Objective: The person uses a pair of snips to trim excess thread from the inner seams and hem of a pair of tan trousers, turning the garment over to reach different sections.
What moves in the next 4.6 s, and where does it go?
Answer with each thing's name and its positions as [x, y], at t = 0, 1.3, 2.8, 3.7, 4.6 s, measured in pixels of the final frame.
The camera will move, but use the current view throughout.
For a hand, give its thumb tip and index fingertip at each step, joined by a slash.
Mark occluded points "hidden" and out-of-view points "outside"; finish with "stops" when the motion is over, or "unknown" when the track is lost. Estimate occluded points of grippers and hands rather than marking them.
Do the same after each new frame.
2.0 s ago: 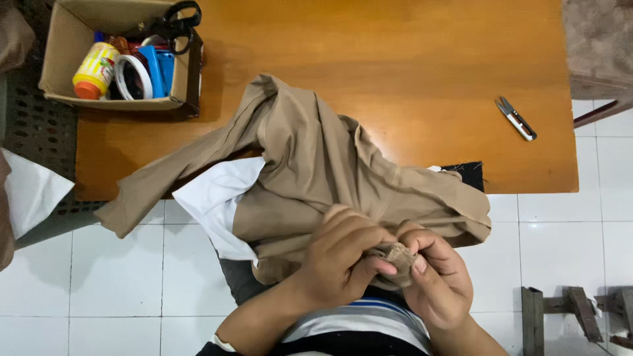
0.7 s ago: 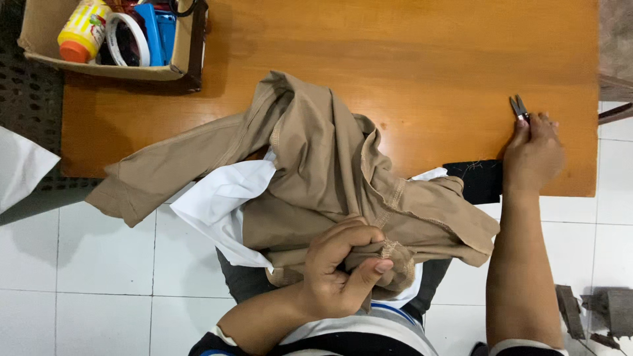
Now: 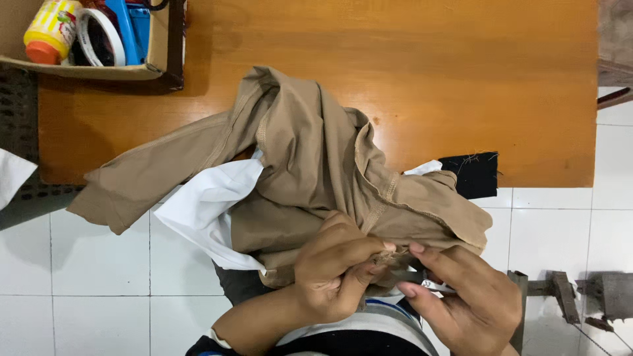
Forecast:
small black and silver thread snips: [420, 279] [409, 268] [430, 266] [408, 272] [411, 278]
left hand: [376, 264]/[389, 246] [375, 259]/[388, 255] [374, 255]/[394, 256] [372, 250]/[394, 264] [372, 252]/[392, 266]
right hand: [399, 284]/[419, 249] [397, 274]/[422, 250] [421, 281]/[436, 248] [400, 292]/[410, 262] [405, 303]/[411, 263]

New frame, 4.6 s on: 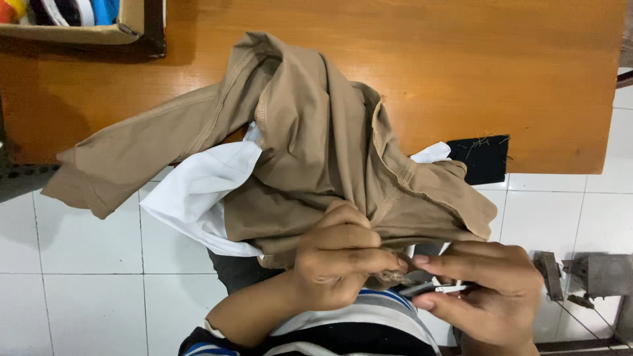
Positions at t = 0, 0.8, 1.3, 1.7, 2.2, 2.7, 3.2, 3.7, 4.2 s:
small black and silver thread snips: [431, 287] [447, 279] [426, 286] [427, 281] [412, 283] [408, 282] [406, 282] [412, 282] [409, 272]
left hand: [379, 248]/[401, 264] [366, 247]/[400, 261] [375, 251]/[398, 263] [384, 282]/[403, 262] [384, 265]/[396, 269] [382, 259]/[389, 268] [386, 257]/[387, 271] [384, 260]/[386, 269] [381, 255]/[389, 265]
right hand: [412, 300]/[420, 257] [425, 288]/[429, 253] [420, 300]/[417, 272] [435, 296]/[409, 268] [411, 292]/[405, 288] [399, 291]/[399, 283] [401, 285]/[410, 294] [399, 288]/[403, 288] [406, 278]/[408, 289]

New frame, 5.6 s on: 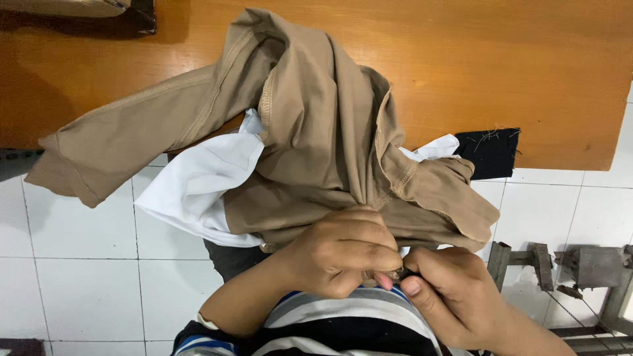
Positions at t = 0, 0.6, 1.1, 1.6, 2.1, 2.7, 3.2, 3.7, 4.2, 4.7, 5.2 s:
small black and silver thread snips: [411, 275] [420, 269] [414, 263] [415, 263] [417, 265] [414, 264] [416, 265] [423, 263] [515, 254] [510, 249] [521, 256]
left hand: [382, 250]/[395, 271] [400, 271]/[391, 257] [406, 274]/[391, 255] [408, 269]/[390, 261] [404, 268]/[391, 260] [402, 269]/[390, 257] [403, 263]/[389, 258] [403, 268]/[393, 262] [394, 259]/[403, 249] [382, 268]/[384, 235] [389, 267]/[388, 240]
right hand: [407, 284]/[417, 290] [414, 278]/[418, 280] [412, 270]/[421, 279] [414, 268]/[420, 281] [409, 274]/[419, 280] [407, 271]/[421, 283] [407, 272]/[416, 281] [428, 270]/[427, 275] [463, 243]/[454, 246] [468, 249]/[444, 242] [498, 248]/[458, 265]

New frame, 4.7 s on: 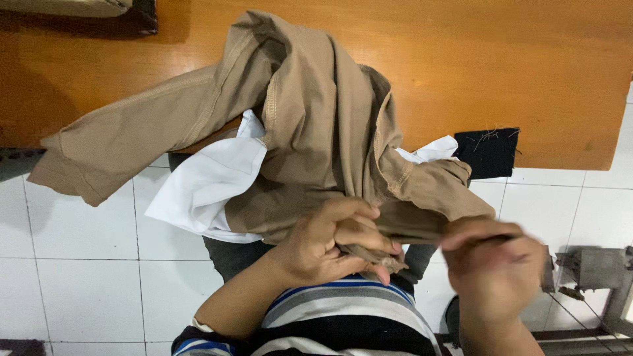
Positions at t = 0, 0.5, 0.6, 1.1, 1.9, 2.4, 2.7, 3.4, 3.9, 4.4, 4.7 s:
small black and silver thread snips: [506, 245] [517, 252] [464, 255] [413, 251] [413, 266] [429, 249] [418, 252] [401, 247] [398, 244] stops
left hand: [380, 265]/[381, 233] [387, 265]/[385, 237] [382, 256]/[380, 235] [355, 197]/[368, 199] [352, 205]/[360, 213] [374, 230]/[367, 210] [376, 230]/[371, 214] stops
right hand: [464, 246]/[441, 239] [493, 244]/[455, 261] [437, 265]/[414, 245] [364, 254]/[381, 223] [375, 233]/[377, 226] [403, 263]/[415, 214] [409, 256]/[391, 240] [394, 255]/[386, 262] [391, 250]/[388, 265] [391, 251]/[383, 257] [390, 247]/[387, 259]

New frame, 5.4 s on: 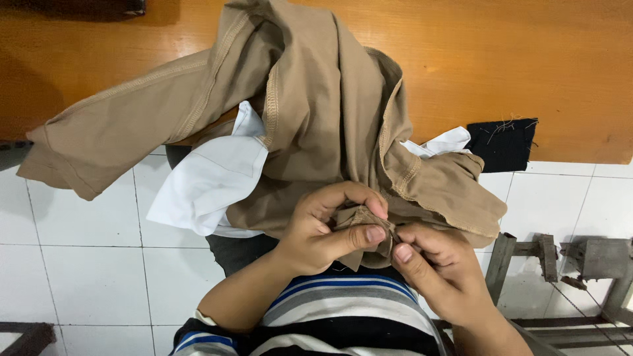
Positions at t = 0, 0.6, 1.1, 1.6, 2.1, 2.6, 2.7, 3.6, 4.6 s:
small black and silver thread snips: [405, 243] [410, 247] [410, 249] [408, 251] [406, 253] [425, 249] [416, 253] [418, 251] [411, 265]
left hand: [381, 233]/[379, 215] [381, 233]/[380, 224] [384, 234]/[381, 230] [379, 230]/[373, 238] [378, 238]/[371, 245] [376, 244]/[373, 231] [384, 248]/[370, 232] [367, 234]/[349, 238] [377, 229]/[357, 192]
right hand: [397, 249]/[398, 267] [397, 252]/[389, 251] [396, 251]/[388, 257] [394, 255]/[385, 255] [393, 259]/[382, 258] [407, 264]/[402, 240] [379, 255]/[396, 235] [392, 243]/[398, 238] [387, 249]/[388, 248]

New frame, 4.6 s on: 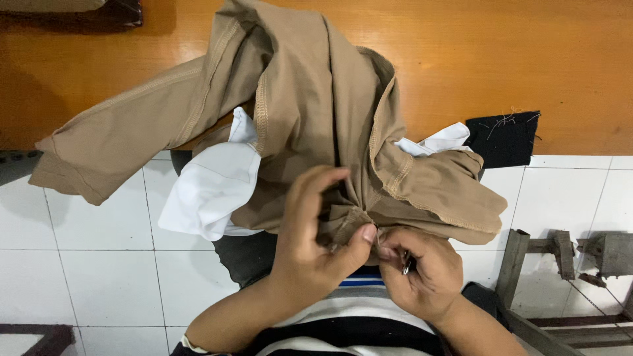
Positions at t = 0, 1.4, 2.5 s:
left hand: [368, 229]/[347, 192] [367, 258]/[379, 248] [366, 252]/[377, 246]
right hand: [384, 249]/[385, 248] [390, 275]/[400, 250] [397, 275]/[401, 252]

